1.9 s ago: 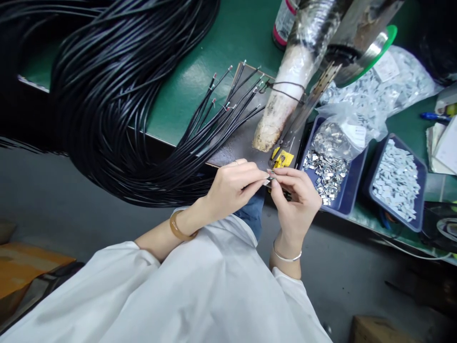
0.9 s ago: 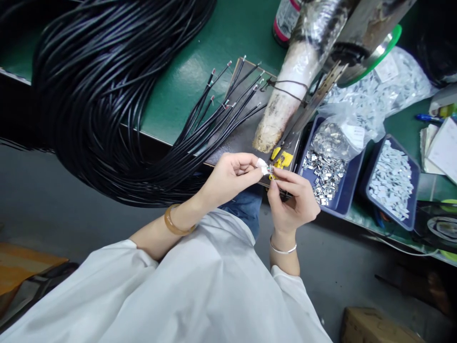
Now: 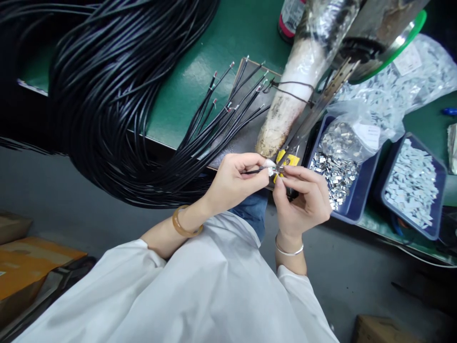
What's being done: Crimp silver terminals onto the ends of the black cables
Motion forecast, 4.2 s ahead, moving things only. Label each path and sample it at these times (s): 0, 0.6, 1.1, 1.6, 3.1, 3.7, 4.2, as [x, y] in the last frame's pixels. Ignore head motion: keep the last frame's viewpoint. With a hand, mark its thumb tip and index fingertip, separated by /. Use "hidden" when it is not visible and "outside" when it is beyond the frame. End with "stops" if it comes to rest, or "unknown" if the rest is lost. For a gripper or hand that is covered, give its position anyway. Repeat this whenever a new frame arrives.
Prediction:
black cable: [253, 171] [254, 172] [253, 174] [253, 175] [253, 176] stops
silver terminal: [279, 171] [280, 171] [278, 171] [278, 173] [278, 173] [271, 185] [278, 178]
left hand: [272, 172]/[274, 177] [273, 173]/[271, 179] [273, 175]/[272, 178] [274, 176]/[270, 180] [271, 178]/[269, 180] [275, 189]/[264, 188] [274, 180]/[269, 186]
right hand: [278, 178]/[281, 181] [278, 178]/[281, 181] [279, 177]/[280, 178] [276, 181]/[282, 183] [278, 183]/[280, 186] [275, 189]/[273, 188] [278, 186]/[280, 187]

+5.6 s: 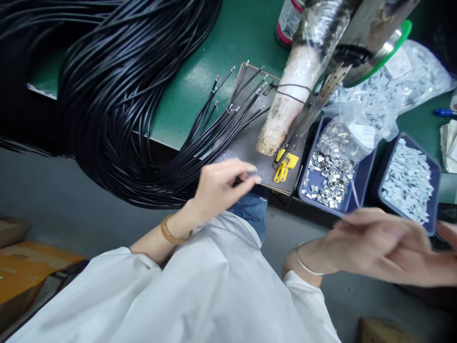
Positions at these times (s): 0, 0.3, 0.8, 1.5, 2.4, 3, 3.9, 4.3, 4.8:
black cable: hidden [206, 115] [277, 220] [252, 187] [257, 186] [252, 177] [254, 168] stops
silver terminal: hidden hidden hidden [299, 181] [279, 184] [274, 185] [279, 167] stops
thin solder wire: [355, 195] [362, 192] [333, 119] hidden hidden hidden hidden hidden hidden
left hand: [254, 179]/[256, 172] [216, 117]/[210, 109] [286, 223]/[285, 216] [275, 186]/[275, 190] [285, 188]/[271, 195] [276, 183]/[272, 183] [273, 169]/[267, 178] stops
right hand: [369, 208]/[402, 206] [340, 190]/[349, 195] [317, 173]/[316, 177] [307, 184]/[309, 188] [280, 189]/[279, 188] [276, 191]/[278, 190] [278, 181]/[280, 182] stops

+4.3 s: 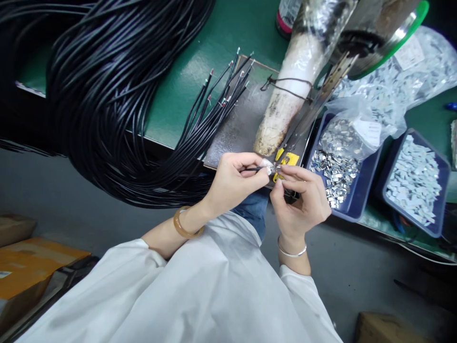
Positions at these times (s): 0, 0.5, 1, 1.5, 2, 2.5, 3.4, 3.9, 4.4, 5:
black cable: [251, 170] [251, 170] [250, 179] [251, 174] [250, 176] [252, 189] [251, 172] [251, 172] [252, 198] hidden
silver terminal: [277, 169] [276, 169] [276, 174] [276, 170] [274, 173] [275, 172] [276, 170] [275, 172] [276, 205] hidden
left hand: [271, 170]/[267, 179] [268, 170]/[267, 178] [270, 180]/[273, 182] [268, 173]/[271, 177] [268, 175]/[270, 179] [269, 191]/[264, 196] [272, 171]/[269, 177] [273, 171]/[270, 177] [260, 195]/[264, 195] [203, 132]/[207, 124]

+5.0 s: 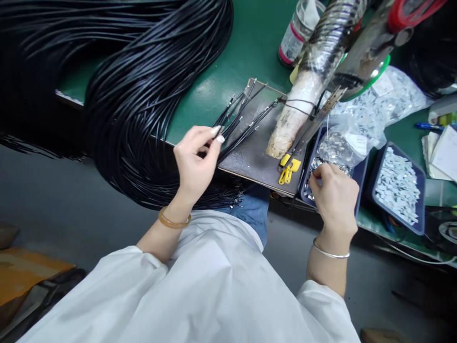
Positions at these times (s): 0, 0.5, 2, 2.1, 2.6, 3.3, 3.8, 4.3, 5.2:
black cable: [218, 134] [266, 184] [264, 182] [262, 180] [261, 174] [264, 171] [264, 172] [264, 171] [264, 184]
silver terminal: hidden hidden [289, 178] [298, 175] [282, 176] [287, 170] [286, 171] [285, 171] [283, 178]
left hand: [223, 138]/[226, 132] [285, 188]/[282, 190] [288, 187]/[277, 193] [287, 186]/[278, 186] [279, 179]/[275, 184] [280, 171]/[281, 177] [281, 174]/[283, 177] [282, 173]/[284, 178] [279, 185]/[283, 188]
right hand: [316, 176]/[314, 180] [324, 175]/[324, 180] [294, 186]/[292, 186] [304, 188]/[301, 185] [287, 187]/[288, 188] [284, 180]/[287, 181] [283, 180]/[286, 180] [284, 180]/[285, 180] [286, 184]/[286, 181]

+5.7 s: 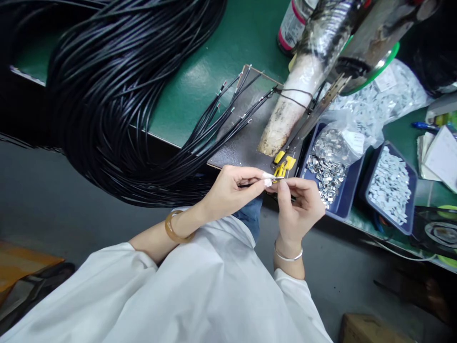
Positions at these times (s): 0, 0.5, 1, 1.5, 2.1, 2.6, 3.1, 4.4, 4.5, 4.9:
black cable: [250, 183] [253, 176] [256, 173] [255, 179] hidden hidden hidden hidden hidden hidden
black cable: hidden hidden hidden hidden [222, 119] [181, 44] [264, 62] [253, 186] [253, 187] [252, 190]
silver terminal: [279, 179] [277, 173] [280, 169] [279, 176] hidden hidden hidden hidden hidden hidden
left hand: [274, 187]/[277, 189] [278, 180]/[268, 183] [276, 171]/[276, 174] [272, 182]/[272, 187] [218, 127]/[219, 121] [178, 104]/[170, 109] [255, 80]/[283, 44] [274, 188]/[264, 202] [272, 189]/[262, 202] [272, 190]/[267, 196]
right hand: [281, 182]/[283, 183] [276, 180]/[278, 180] [276, 175]/[278, 174] [285, 182]/[288, 183] [301, 201]/[309, 204] [313, 172]/[314, 176] [309, 175]/[311, 179] [278, 187]/[276, 185] [277, 188]/[275, 186] [274, 187]/[272, 188]

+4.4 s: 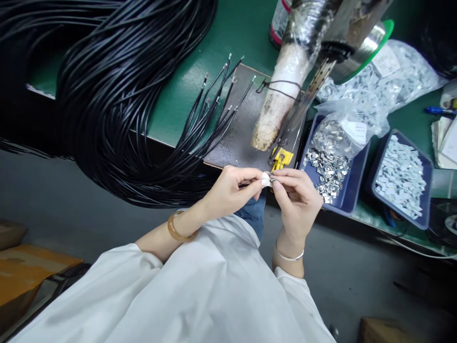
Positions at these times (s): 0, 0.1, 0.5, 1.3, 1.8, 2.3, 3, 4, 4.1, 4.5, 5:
black cable: [248, 182] [249, 183] [248, 186] [244, 169] [249, 165] [248, 166] [248, 163] [245, 170] [246, 169] [247, 165] [246, 169]
silver terminal: [273, 178] [272, 178] [267, 178] [267, 170] [272, 163] [272, 163] [272, 161] [270, 166] [273, 166] [273, 159] [272, 168]
left hand: [269, 183]/[260, 198] [267, 184]/[258, 198] [267, 185]/[263, 191] [264, 172]/[262, 179] [267, 167]/[270, 169] [267, 166]/[270, 171] [268, 163]/[272, 168] [269, 174]/[270, 180] [268, 170]/[273, 178] [266, 161]/[269, 174] [273, 170]/[267, 184]
right hand: [274, 182]/[272, 180] [274, 183]/[270, 181] [270, 182]/[267, 183] [273, 180]/[275, 182] [273, 174]/[274, 176] [272, 173]/[274, 175] [273, 170]/[273, 170] [285, 182]/[293, 173] [281, 179]/[285, 175] [273, 173]/[274, 175] [280, 180]/[284, 178]

